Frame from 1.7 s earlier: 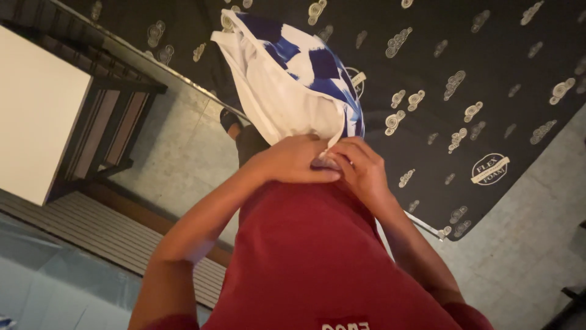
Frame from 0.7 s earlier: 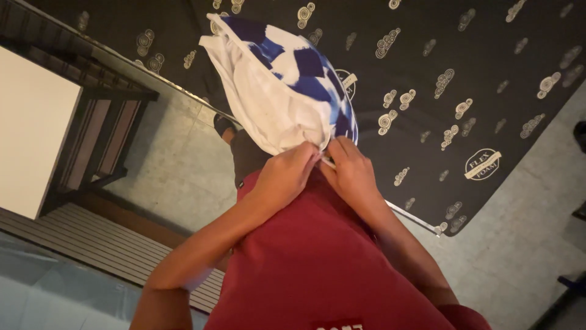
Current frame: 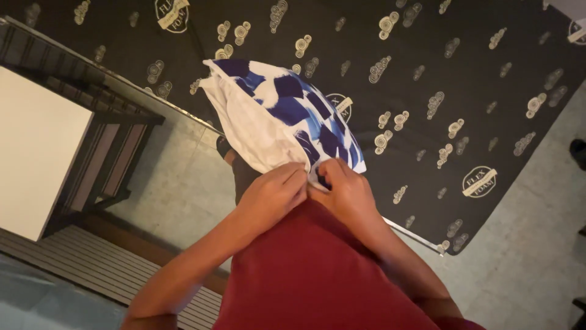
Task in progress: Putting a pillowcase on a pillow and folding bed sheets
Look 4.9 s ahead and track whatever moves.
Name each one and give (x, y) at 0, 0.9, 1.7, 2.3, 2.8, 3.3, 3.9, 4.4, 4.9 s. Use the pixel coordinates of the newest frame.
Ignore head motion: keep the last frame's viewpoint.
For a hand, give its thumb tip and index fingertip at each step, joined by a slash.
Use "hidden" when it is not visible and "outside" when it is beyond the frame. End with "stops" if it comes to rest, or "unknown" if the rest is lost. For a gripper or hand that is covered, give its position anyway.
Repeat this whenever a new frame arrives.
left hand: (306, 184)/(303, 180) (302, 181)/(296, 178) (303, 179)/(296, 184) (296, 164)/(301, 165) (306, 154)/(304, 155) (315, 135)/(309, 136) (327, 169)/(324, 162) (327, 167)/(327, 163) (318, 171)/(314, 171)
right hand: (310, 185)/(322, 176) (303, 192)/(318, 196) (303, 189)/(315, 189) (304, 183)/(302, 176) (306, 176)/(305, 173) (317, 167)/(317, 170) (327, 165)/(328, 162) (324, 177)/(338, 163) (323, 177)/(330, 175)

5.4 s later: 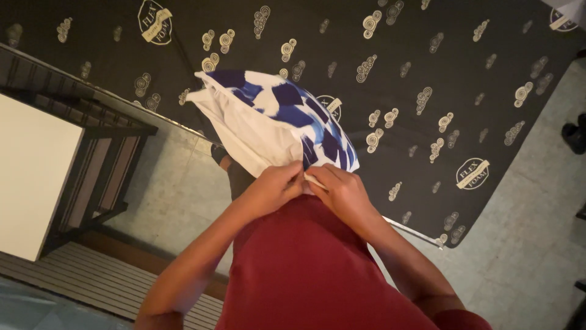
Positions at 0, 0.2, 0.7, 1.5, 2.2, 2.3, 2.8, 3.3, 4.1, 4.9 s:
left hand: (307, 182)/(298, 181) (301, 185)/(296, 182) (304, 175)/(299, 171) (284, 181)/(277, 184) (282, 174)/(283, 171) (285, 173)/(285, 163) (298, 160)/(297, 150) (300, 183)/(297, 172) (294, 184)/(292, 179) (287, 180)/(282, 181)
right hand: (309, 181)/(308, 174) (304, 184)/(303, 175) (312, 190)/(316, 188) (285, 192)/(299, 194) (289, 179)/(286, 176) (290, 179)/(288, 178) (293, 170)/(292, 168) (300, 176)/(301, 175) (298, 185)/(310, 184) (295, 193)/(310, 184)

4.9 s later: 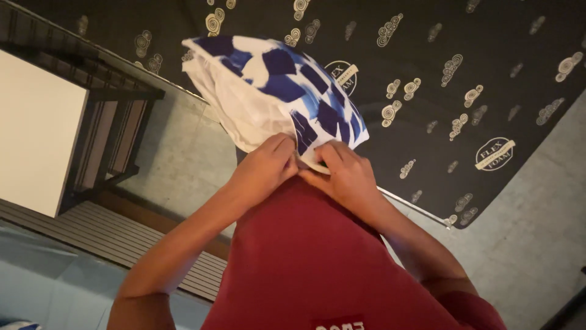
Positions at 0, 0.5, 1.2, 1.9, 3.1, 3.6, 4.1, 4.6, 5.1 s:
left hand: (294, 156)/(289, 156) (298, 163)/(293, 161) (296, 160)/(291, 166) (299, 166)/(311, 143) (318, 167)/(316, 148) (310, 161)/(310, 151) (310, 161)/(307, 156) (313, 162)/(302, 161) (309, 160)/(298, 164)
right hand: (302, 170)/(319, 161) (301, 169)/(309, 167) (302, 163)/(304, 154) (306, 164)/(304, 162) (319, 157)/(319, 155) (315, 166)/(318, 155) (313, 164)/(320, 160) (311, 163)/(319, 164) (311, 172)/(323, 163)

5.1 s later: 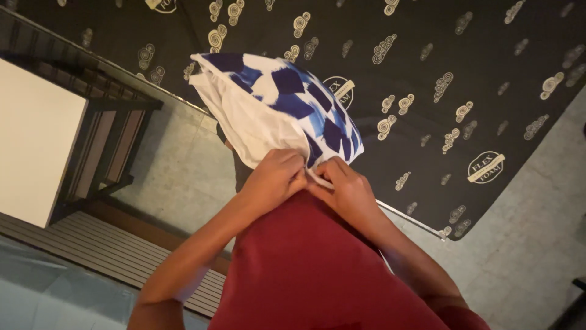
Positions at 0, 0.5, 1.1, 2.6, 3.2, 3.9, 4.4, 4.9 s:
pillow in blue and white patterned pillowcase: (276, 110) (276, 114) (274, 114) (276, 113) (276, 114) (277, 115) (284, 113) (297, 111)
left hand: (307, 172)/(297, 176) (307, 177)/(297, 180) (303, 183)/(300, 186) (304, 181)/(297, 185) (301, 167)/(297, 163) (316, 163)/(308, 157) (306, 166)/(318, 157) (326, 141)/(325, 144)
right hand: (309, 185)/(321, 176) (303, 183)/(315, 182) (307, 189)/(322, 185) (304, 179)/(303, 174) (306, 176)/(307, 179) (314, 184)/(322, 187) (320, 171)/(323, 171) (328, 162)/(330, 159)

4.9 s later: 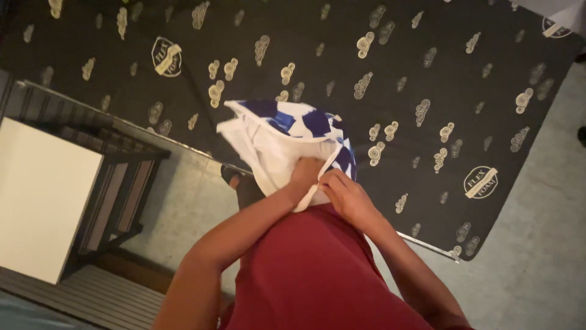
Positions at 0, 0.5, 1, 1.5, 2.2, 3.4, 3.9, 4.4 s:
pillow in blue and white patterned pillowcase: (289, 145) (287, 143) (278, 140) (276, 142) (276, 148) (275, 157) stops
left hand: (320, 171)/(320, 173) (328, 197)/(327, 182) (319, 189)/(319, 181) (311, 186)/(313, 183) (302, 191)/(303, 188) (301, 221)/(298, 218) (304, 211)/(298, 208) (295, 207)/(290, 206)
right hand: (319, 187)/(320, 184) (329, 191)/(329, 189) (316, 185)/(317, 184) (310, 192)/(315, 183) (309, 205)/(323, 196) (304, 221)/(317, 215) (302, 212)/(314, 211) (303, 216)/(317, 213)

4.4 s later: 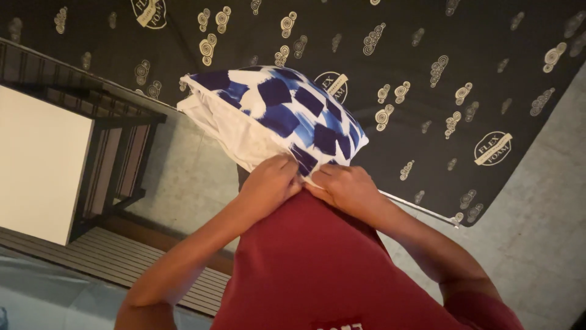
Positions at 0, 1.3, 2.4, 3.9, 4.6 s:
pillow in blue and white patterned pillowcase: (276, 119) (271, 115) (277, 115) (291, 128) (302, 82)
left hand: (298, 177)/(292, 175) (276, 156)/(269, 158) (252, 134)/(243, 132) (272, 134)/(282, 129) (286, 58)/(295, 65)
right hand: (306, 186)/(321, 184) (280, 173)/(296, 151) (258, 131)/(260, 122) (290, 137)/(291, 125) (313, 86)/(326, 68)

